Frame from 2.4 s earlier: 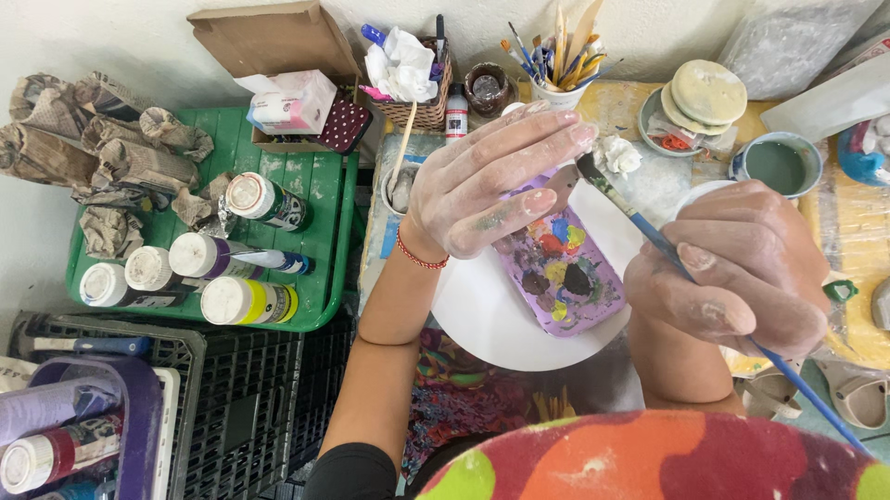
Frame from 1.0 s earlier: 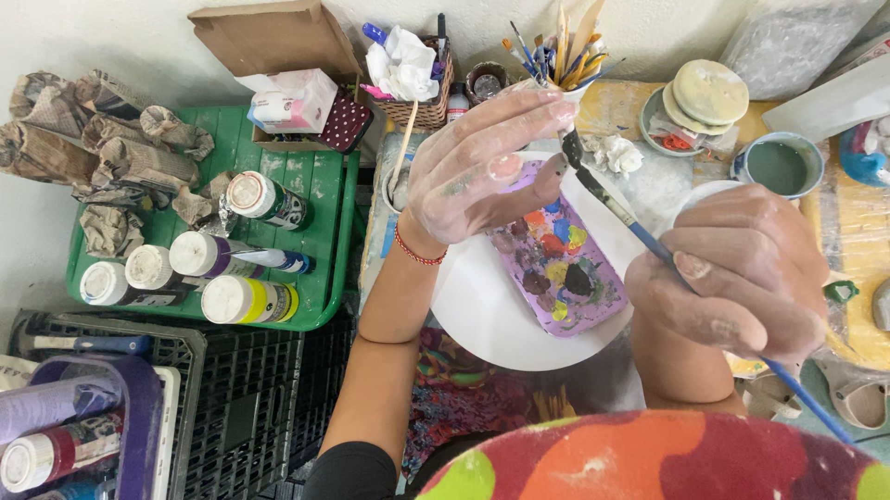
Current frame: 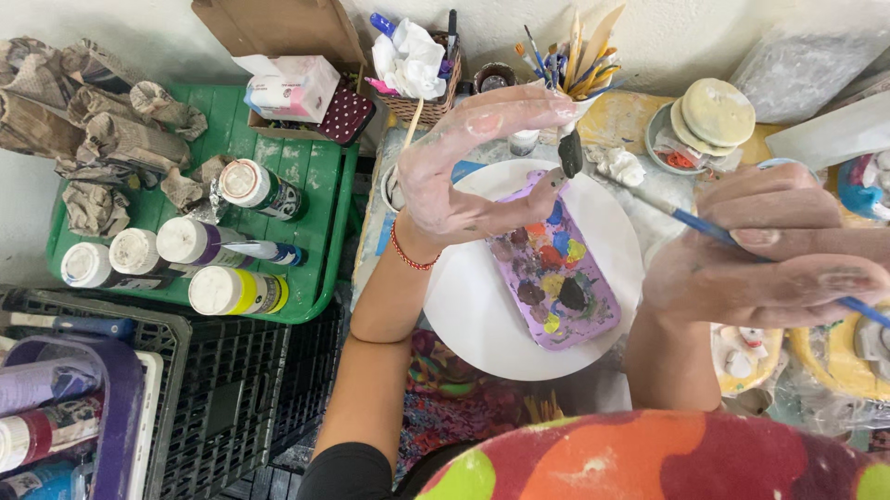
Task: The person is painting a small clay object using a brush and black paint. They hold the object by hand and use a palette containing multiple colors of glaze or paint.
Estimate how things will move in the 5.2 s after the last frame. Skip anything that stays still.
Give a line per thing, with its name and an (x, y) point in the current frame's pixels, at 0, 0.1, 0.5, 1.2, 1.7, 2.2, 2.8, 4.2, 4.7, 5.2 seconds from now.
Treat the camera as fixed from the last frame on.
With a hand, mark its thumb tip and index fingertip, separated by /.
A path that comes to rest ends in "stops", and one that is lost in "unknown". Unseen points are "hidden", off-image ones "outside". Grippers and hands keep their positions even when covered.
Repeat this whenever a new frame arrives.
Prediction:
small clay figurine with black paint: (570, 151) (570, 156) (576, 158) (578, 156) (584, 153) (595, 163) (603, 158) (605, 157) (603, 154) (591, 135)
blue-handled paintbrush: (744, 244) (736, 246) (747, 222) (754, 249) (754, 252) (752, 244) (749, 249) (745, 274) (744, 273) (764, 262)
left hand: (558, 176)/(499, 106) (559, 185)/(501, 109) (565, 183)/(510, 117) (566, 183)/(532, 126) (571, 179)/(546, 133) (574, 172)/(567, 157) (585, 168)/(577, 159) (591, 184)/(592, 162) (585, 162)/(578, 158) (579, 166)/(558, 104)
right hand: (808, 299)/(771, 216) (810, 291)/(774, 195) (854, 266)/(795, 180) (820, 283)/(758, 227) (830, 294)/(768, 229) (816, 249)/(780, 213) (812, 252)/(785, 215) (790, 285)/(766, 240) (806, 296)/(773, 246) (820, 316)/(756, 250)

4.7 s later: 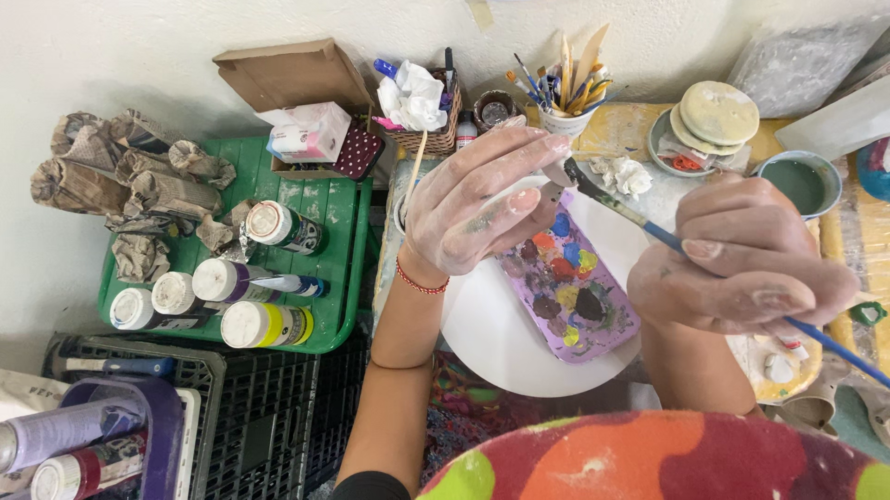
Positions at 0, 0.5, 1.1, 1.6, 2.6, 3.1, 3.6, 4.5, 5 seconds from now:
small clay figurine with black paint: (562, 171) (550, 154) (540, 142) (538, 138) (536, 137) stops
blue-handled paintbrush: (723, 275) (750, 263) (658, 270) (655, 268) (663, 261) (657, 268) (653, 266) (665, 248) (668, 252)
left hand: (555, 179)/(527, 177) (550, 183)/(505, 130) (541, 184)/(503, 115) (538, 177)/(495, 112) (541, 171)/(477, 98) (538, 174)/(502, 110) (541, 163)/(482, 106) (543, 170)/(435, 87) (543, 173)/(436, 88)
right hand: (783, 294)/(752, 246) (812, 315)/(742, 251) (665, 288)/(634, 235) (666, 302)/(647, 244) (635, 259)/(654, 212) (625, 275)/(649, 224) (618, 256)/(645, 213) (659, 235)/(656, 208) (668, 230)/(672, 197)

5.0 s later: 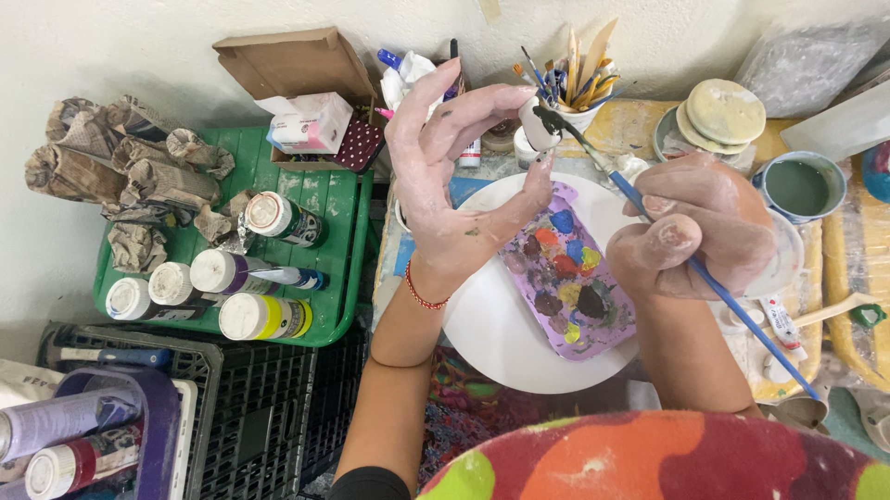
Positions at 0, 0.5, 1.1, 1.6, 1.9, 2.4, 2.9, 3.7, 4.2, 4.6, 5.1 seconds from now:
small clay figurine with black paint: (541, 125) (548, 129) (554, 128) (546, 134) (543, 135) (552, 136) stops
blue-handled paintbrush: (677, 250) (672, 265) (681, 265) (706, 247) (690, 256) (682, 270) (723, 229) (691, 260) (706, 260) (708, 259) (727, 255)
left hand: (550, 168)/(446, 78) (553, 157)/(501, 98) (555, 154)/(521, 112) (552, 167)/(492, 106) (554, 172)/(500, 104) (555, 158)/(512, 117) (559, 165)/(488, 112) (562, 173)/(476, 102) (559, 176)/(481, 108) (558, 183)/(461, 102) (553, 183)/(509, 106)
right hand: (678, 228)/(681, 195) (645, 235)/(655, 221) (663, 260)/(667, 220) (707, 227)/(713, 194) (700, 231)/(698, 202) (663, 243)/(683, 213) (756, 216)/(751, 192) (689, 237)/(682, 205) (703, 246)/(712, 207) (724, 246)/(800, 196) (758, 246)/(765, 215)

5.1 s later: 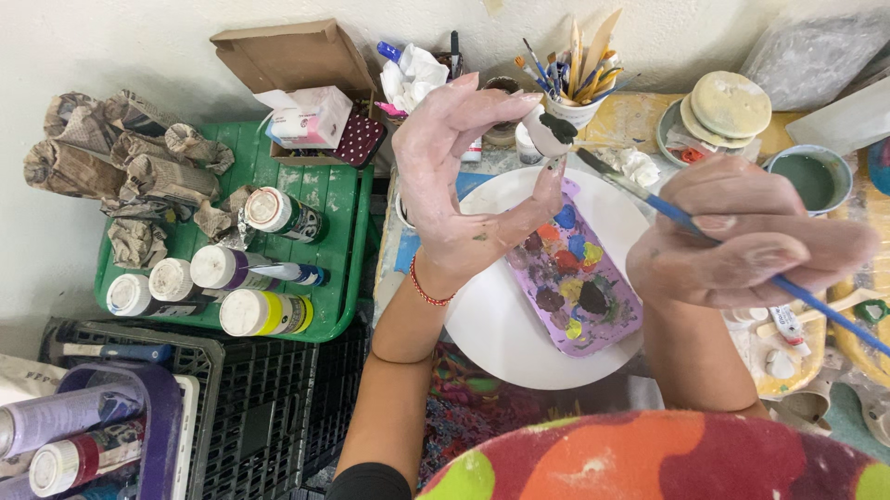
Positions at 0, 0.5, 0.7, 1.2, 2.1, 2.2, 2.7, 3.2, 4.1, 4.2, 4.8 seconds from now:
small clay figurine with black paint: (549, 133) (557, 131) (561, 133) (567, 139) (563, 143) (565, 142) (552, 144) (519, 157) (521, 175) stops
blue-handled paintbrush: (730, 250) (715, 254) (722, 263) (744, 253) (757, 248) (759, 248) (789, 239) (716, 287) (681, 305) (680, 312) (690, 239)
left hand: (553, 178)/(508, 98) (563, 162)/(496, 116) (566, 164)/(505, 120) (567, 174)/(507, 122) (540, 181)/(496, 63) (540, 181)/(499, 62) (527, 181)/(483, 61) (499, 185)/(477, 62) (505, 206)/(465, 84) stops
right hand: (762, 241)/(769, 210) (716, 275)/(730, 212) (727, 262)/(737, 213) (803, 278)/(746, 213) (737, 204)/(814, 264) (742, 204)/(819, 261) (786, 205)/(876, 262) (722, 293)/(736, 239) (664, 310)/(661, 249) (654, 298)/(657, 243) (677, 190)/(687, 215)

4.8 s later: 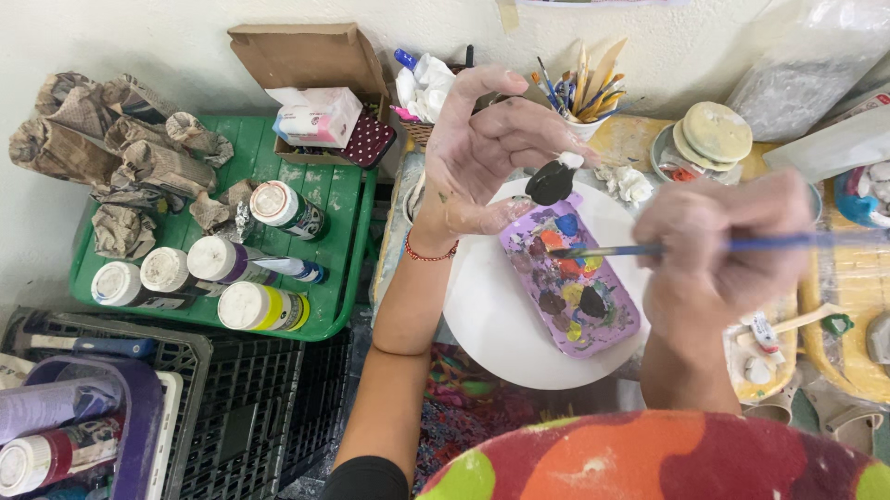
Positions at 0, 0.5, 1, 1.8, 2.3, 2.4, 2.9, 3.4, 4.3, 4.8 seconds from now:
small clay figurine with black paint: (552, 181) (556, 207) (560, 211) (559, 211) (558, 210) (558, 210) (559, 207) (562, 207) (561, 202) (556, 192)
blue-handled paintbrush: (709, 246) (667, 220) (660, 215) (660, 217) (662, 217) (662, 216) (662, 213) (665, 213) (690, 211) (689, 229)
left hand: (529, 211)/(511, 89) (524, 233)/(525, 112) (523, 247)/(524, 120) (523, 243)/(524, 121) (529, 237)/(524, 122) (530, 236)/(526, 122) (529, 238)/(528, 120) (533, 236)/(533, 118) (530, 234)/(528, 115) (529, 225)/(513, 112)
right hand: (701, 199)/(706, 224) (590, 224)/(639, 253) (582, 220)/(631, 249) (579, 221)/(633, 251) (581, 222)/(632, 249) (580, 223)/(631, 248) (582, 219)/(633, 245) (580, 218)/(635, 244) (603, 210)/(644, 191) (582, 194)/(607, 180)

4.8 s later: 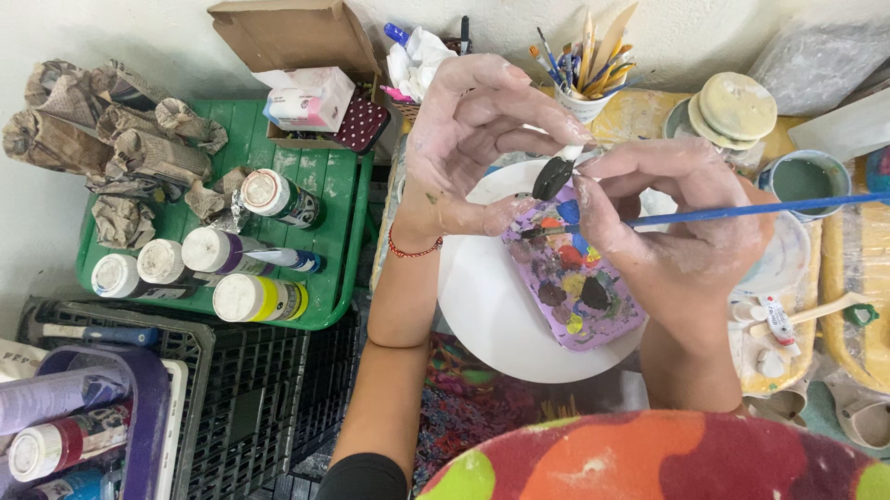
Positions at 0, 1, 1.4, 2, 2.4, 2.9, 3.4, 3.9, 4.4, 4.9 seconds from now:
small clay figurine with black paint: (555, 175) (556, 167) (557, 167) (561, 164) (562, 161) (532, 164) (540, 172) (544, 173) (560, 154) (579, 204)
blue-handled paintbrush: (702, 215) (703, 208) (704, 205) (708, 204) (710, 200) (719, 218) (717, 274) (720, 279) (801, 267) (788, 219)
left hand: (526, 211)/(506, 86) (532, 199)/(508, 87) (534, 199)/(506, 88) (535, 199)/(511, 91) (534, 196)/(510, 89) (507, 201)/(488, 64) (511, 206)/(494, 81) (521, 205)/(504, 76) (532, 186)/(532, 67) (546, 241)/(546, 120)
right hand: (584, 177)/(611, 161) (583, 177)/(606, 164) (586, 173)/(607, 157) (584, 164)/(606, 155) (587, 163)/(609, 150) (688, 175)/(688, 178) (703, 280)/(676, 227) (732, 299)/(676, 231) (850, 298)/(801, 218) (727, 263)/(745, 220)

